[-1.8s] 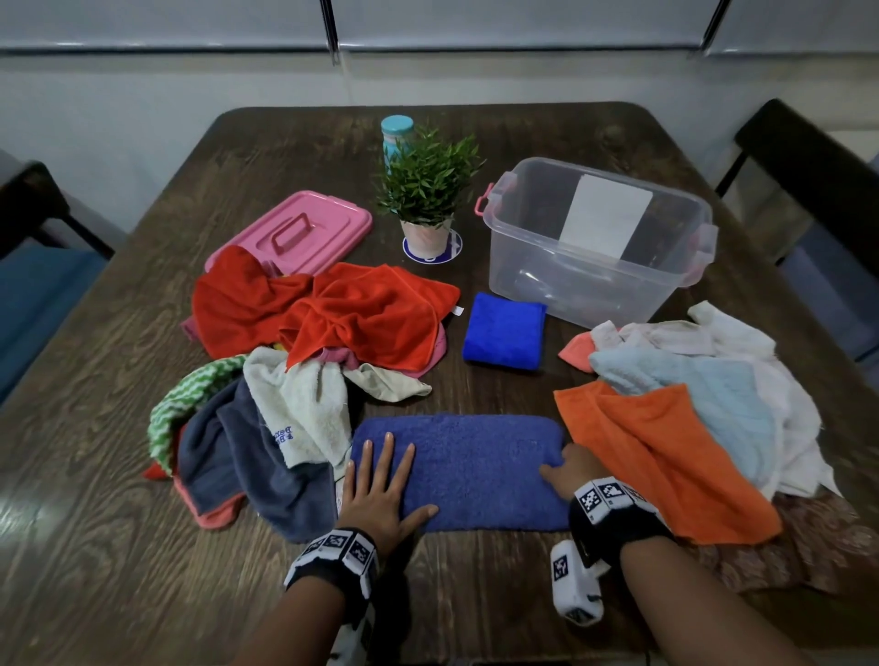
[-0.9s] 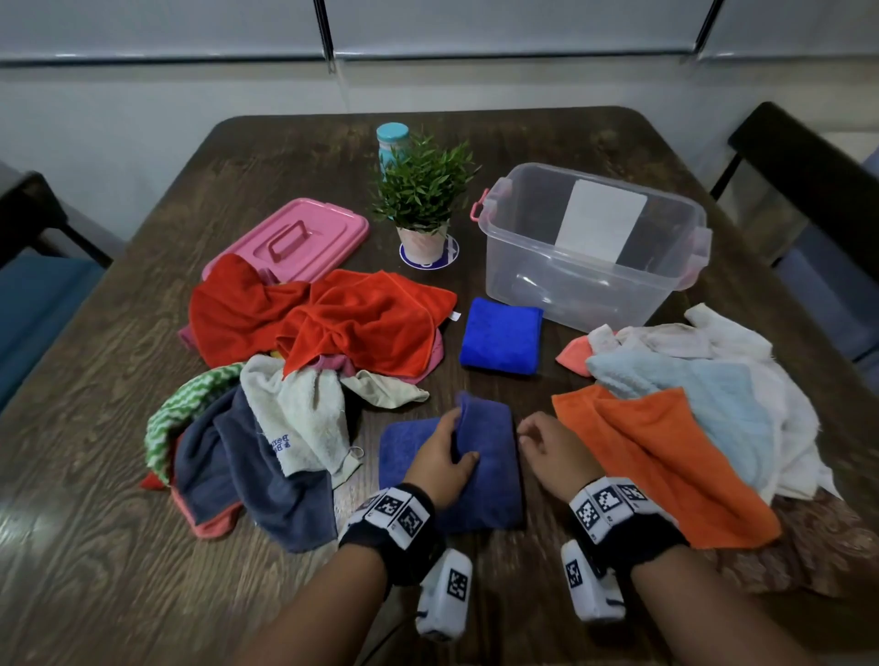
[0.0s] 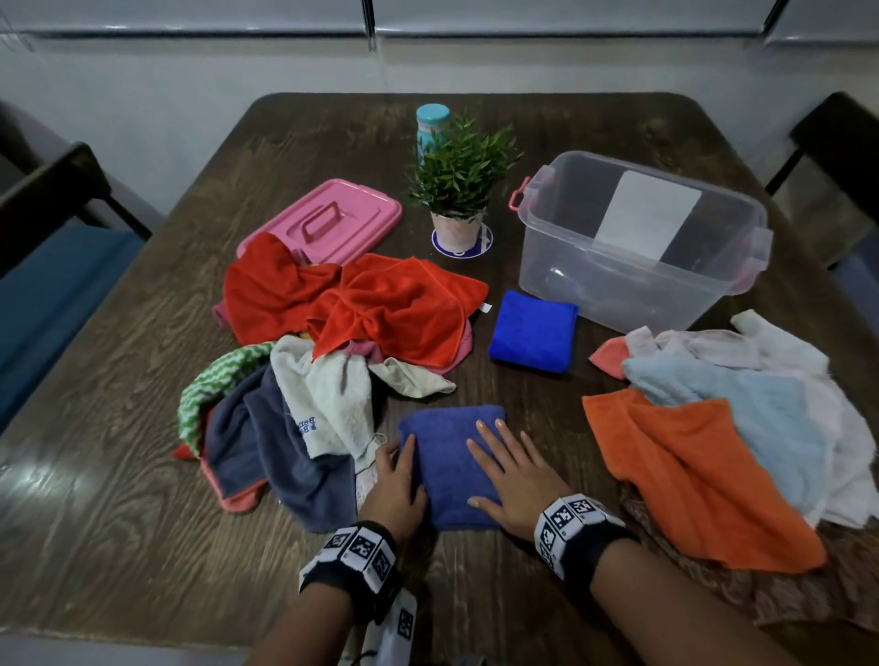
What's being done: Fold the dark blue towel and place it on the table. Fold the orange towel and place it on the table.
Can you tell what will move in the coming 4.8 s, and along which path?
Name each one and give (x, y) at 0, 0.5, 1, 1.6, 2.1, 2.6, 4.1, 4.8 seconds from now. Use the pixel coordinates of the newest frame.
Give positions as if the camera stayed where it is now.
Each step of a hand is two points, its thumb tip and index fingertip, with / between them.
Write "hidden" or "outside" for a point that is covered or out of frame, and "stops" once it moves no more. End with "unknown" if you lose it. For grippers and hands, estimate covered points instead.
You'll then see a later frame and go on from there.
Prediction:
dark blue towel: (453, 464) (450, 460) (460, 459) (489, 431) (541, 400) (545, 290) (547, 308) (561, 325)
orange towel: (700, 477) (700, 477) (700, 477) (700, 477) (700, 477) (700, 477) (700, 477) (699, 437)
left hand: (425, 484)/(411, 430) (463, 473)/(444, 423) (443, 466)/(412, 434) (461, 418)/(423, 389) (486, 408)/(468, 367) (502, 310)/(489, 283) (512, 342)/(516, 305) (504, 441)/(501, 415)
right hand: (472, 498)/(469, 436) (465, 485)/(482, 450) (478, 459)/(508, 427) (494, 430)/(487, 409) (539, 402)/(547, 401) (564, 314)/(582, 310) (534, 348)/(554, 319) (635, 412)/(634, 393)

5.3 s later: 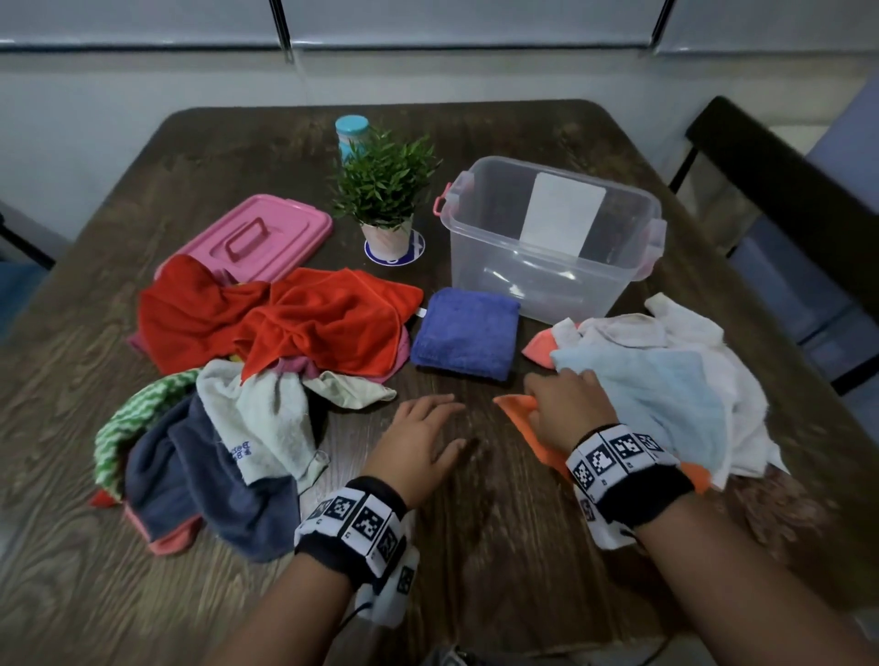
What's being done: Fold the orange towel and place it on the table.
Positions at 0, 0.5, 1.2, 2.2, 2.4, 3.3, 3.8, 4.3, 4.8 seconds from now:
orange towel: (549, 442) (426, 446) (385, 359) (401, 396) (431, 460) (436, 460) (437, 452) (438, 435) (438, 439)
left hand: (464, 441)/(464, 409) (422, 368)/(441, 361) (328, 337)/(347, 323) (338, 392)/(343, 390) (364, 482)/(360, 491) (369, 438)/(364, 456) (379, 451)/(367, 440) (373, 451)/(389, 427) (380, 456)/(376, 419)
right hand: (516, 399)/(527, 400) (454, 381)/(463, 367) (490, 330)/(482, 329) (495, 372)/(498, 391) (505, 455)/(522, 466) (515, 437)/(513, 430) (513, 425)/(518, 421) (517, 414)/(523, 418) (523, 433)/(525, 419)

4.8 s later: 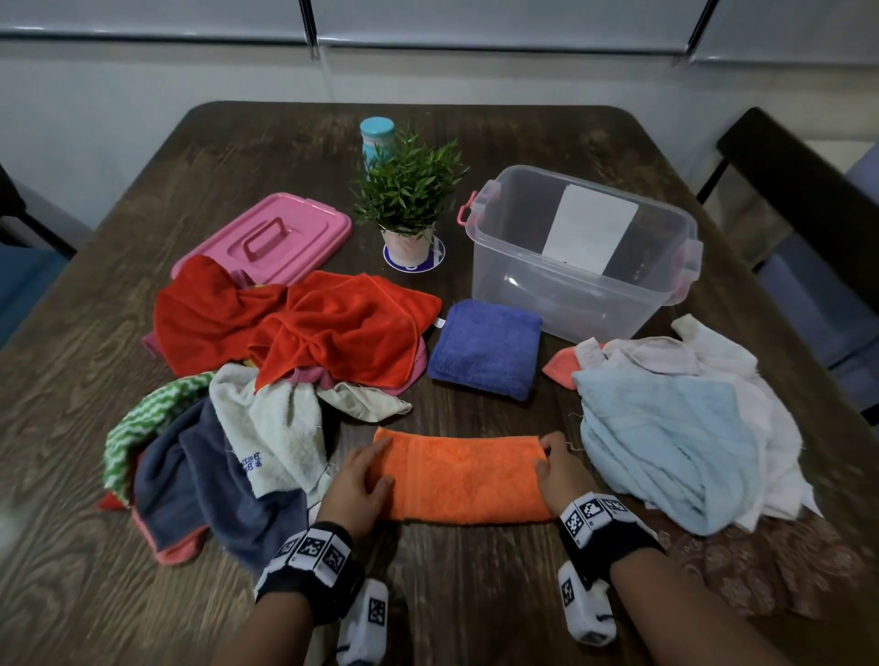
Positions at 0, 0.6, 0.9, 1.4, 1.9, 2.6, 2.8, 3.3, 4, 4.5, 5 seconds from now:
orange towel: (461, 478) (455, 480) (460, 475) (460, 481) (459, 478) (465, 471) (461, 469) (436, 459) (407, 462) (408, 462) (416, 468)
left hand: (392, 475)/(389, 436) (402, 462)/(398, 431) (448, 496)/(447, 443) (443, 513)/(420, 464) (438, 505)/(417, 456) (399, 506)/(395, 464) (444, 470)/(444, 446) (456, 462)/(460, 448) (376, 481)/(374, 415) (382, 463)/(373, 415) (410, 449)/(419, 392)
right hand: (540, 458)/(543, 443) (514, 471)/(513, 449) (456, 525)/(461, 496) (477, 507)/(498, 462) (474, 505)/(505, 437) (514, 478)/(546, 465) (515, 470)/(528, 471) (499, 470)/(476, 457) (426, 487)/(425, 435) (412, 500)/(421, 458) (431, 447)/(421, 441)

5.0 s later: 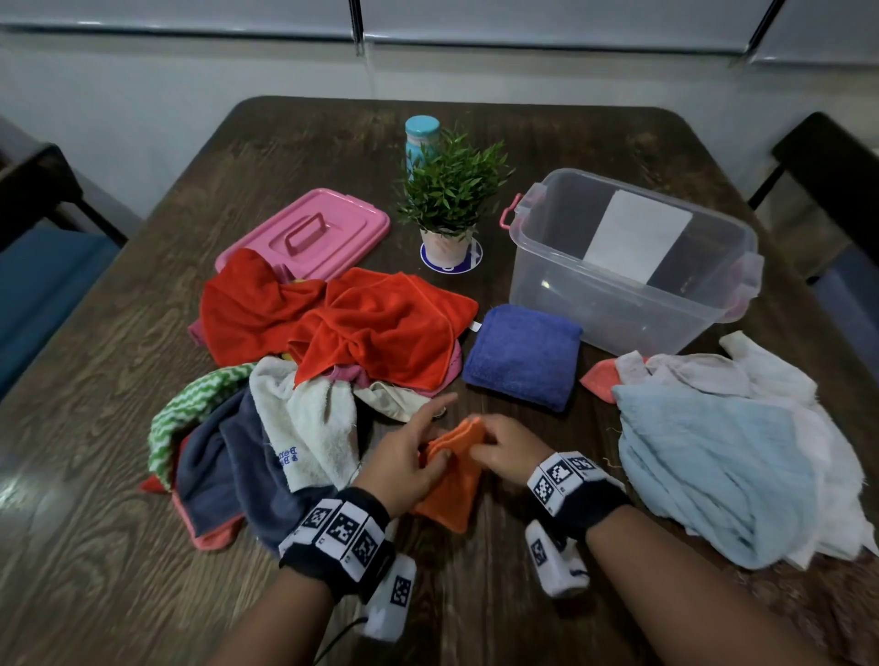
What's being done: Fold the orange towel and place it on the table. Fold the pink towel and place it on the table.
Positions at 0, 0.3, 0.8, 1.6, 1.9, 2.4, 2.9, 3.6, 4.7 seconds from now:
orange towel: (452, 474) (460, 493) (467, 511) (454, 503) (452, 501) (453, 507) (486, 478) (463, 443) (436, 412)
pink towel: (452, 368) (452, 368) (452, 368) (452, 368) (452, 368) (452, 368) (452, 368) (298, 369) (358, 258)
red towel: (335, 320) (335, 320) (335, 320) (335, 320) (335, 320) (335, 320) (330, 320) (294, 317) (265, 352)
left hand: (448, 455)/(459, 397) (471, 517)/(501, 488) (466, 489)/(490, 472) (429, 496)/(409, 450) (431, 501)/(413, 449) (430, 483)/(425, 452) (449, 379)/(462, 351) (382, 384)/(373, 364) (332, 189)/(338, 193)
right hand: (468, 454)/(456, 447) (489, 531)/(486, 503) (480, 522)/(494, 526) (469, 492)/(478, 480) (473, 498)/(476, 445) (459, 544)/(466, 490) (483, 525)/(476, 492) (470, 529)/(460, 479) (450, 355)/(454, 307)

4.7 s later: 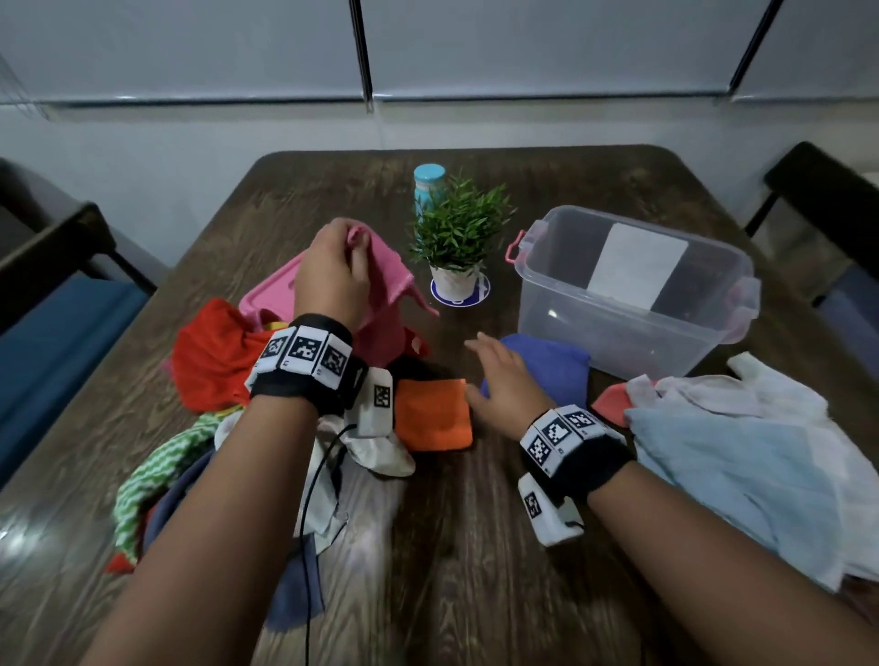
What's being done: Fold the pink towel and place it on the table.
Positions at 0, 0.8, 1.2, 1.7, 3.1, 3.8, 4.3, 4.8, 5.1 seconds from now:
pink towel: (379, 295) (527, 423) (552, 428) (557, 416) (517, 404) (518, 549) (515, 550) (516, 536) (515, 534)
left hand: (355, 235)/(360, 238) (528, 348)/(530, 333) (541, 363)/(523, 375) (479, 364)/(471, 360) (395, 334)/(405, 348) (446, 530)/(446, 549) (427, 521)/(422, 533) (425, 494)/(427, 497) (422, 482)/(428, 487)
right hand: (465, 383)/(467, 338) (543, 357)/(539, 351) (575, 340)/(560, 337) (610, 323)/(588, 300) (650, 323)/(641, 318) (578, 521)/(575, 537) (587, 535)/(606, 558) (595, 498)/(597, 519) (584, 494)/(584, 501)

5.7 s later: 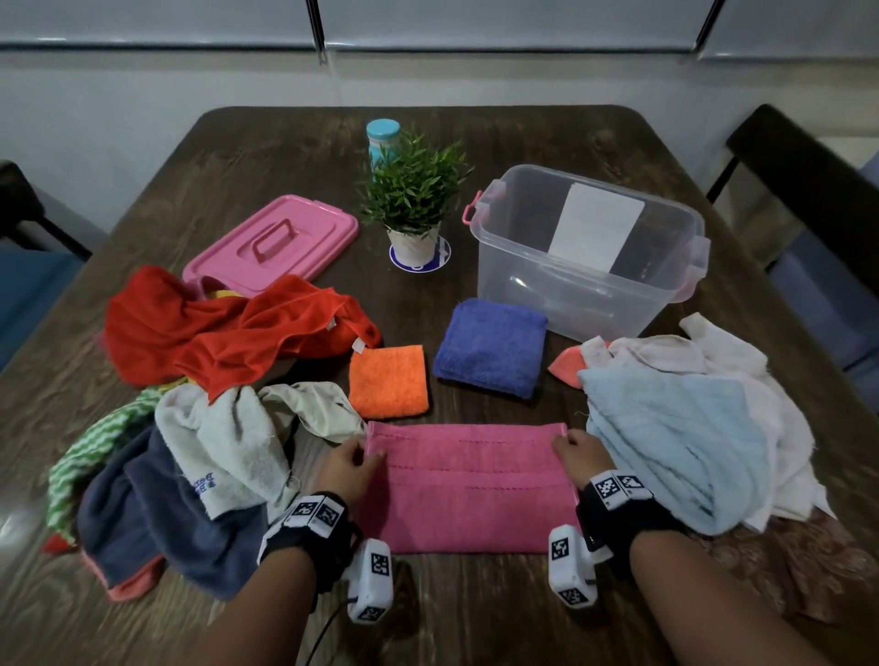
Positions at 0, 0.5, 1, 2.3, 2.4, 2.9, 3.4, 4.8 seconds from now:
pink towel: (468, 488) (467, 487) (463, 485) (463, 486) (462, 485) (465, 484) (460, 489) (436, 479)
left hand: (380, 449)/(375, 460) (373, 435)/(370, 459) (362, 437)/(370, 446) (437, 513)/(409, 445) (442, 512)/(407, 445) (459, 533)/(438, 485) (416, 544)/(395, 469) (495, 463)/(496, 446)
right hand: (556, 437)/(555, 454) (552, 429)/(551, 441) (554, 431)/(552, 438) (484, 510)/(509, 446) (481, 508)/(511, 446) (466, 533)/(483, 491) (514, 509)/(550, 456) (541, 463)/(519, 449)

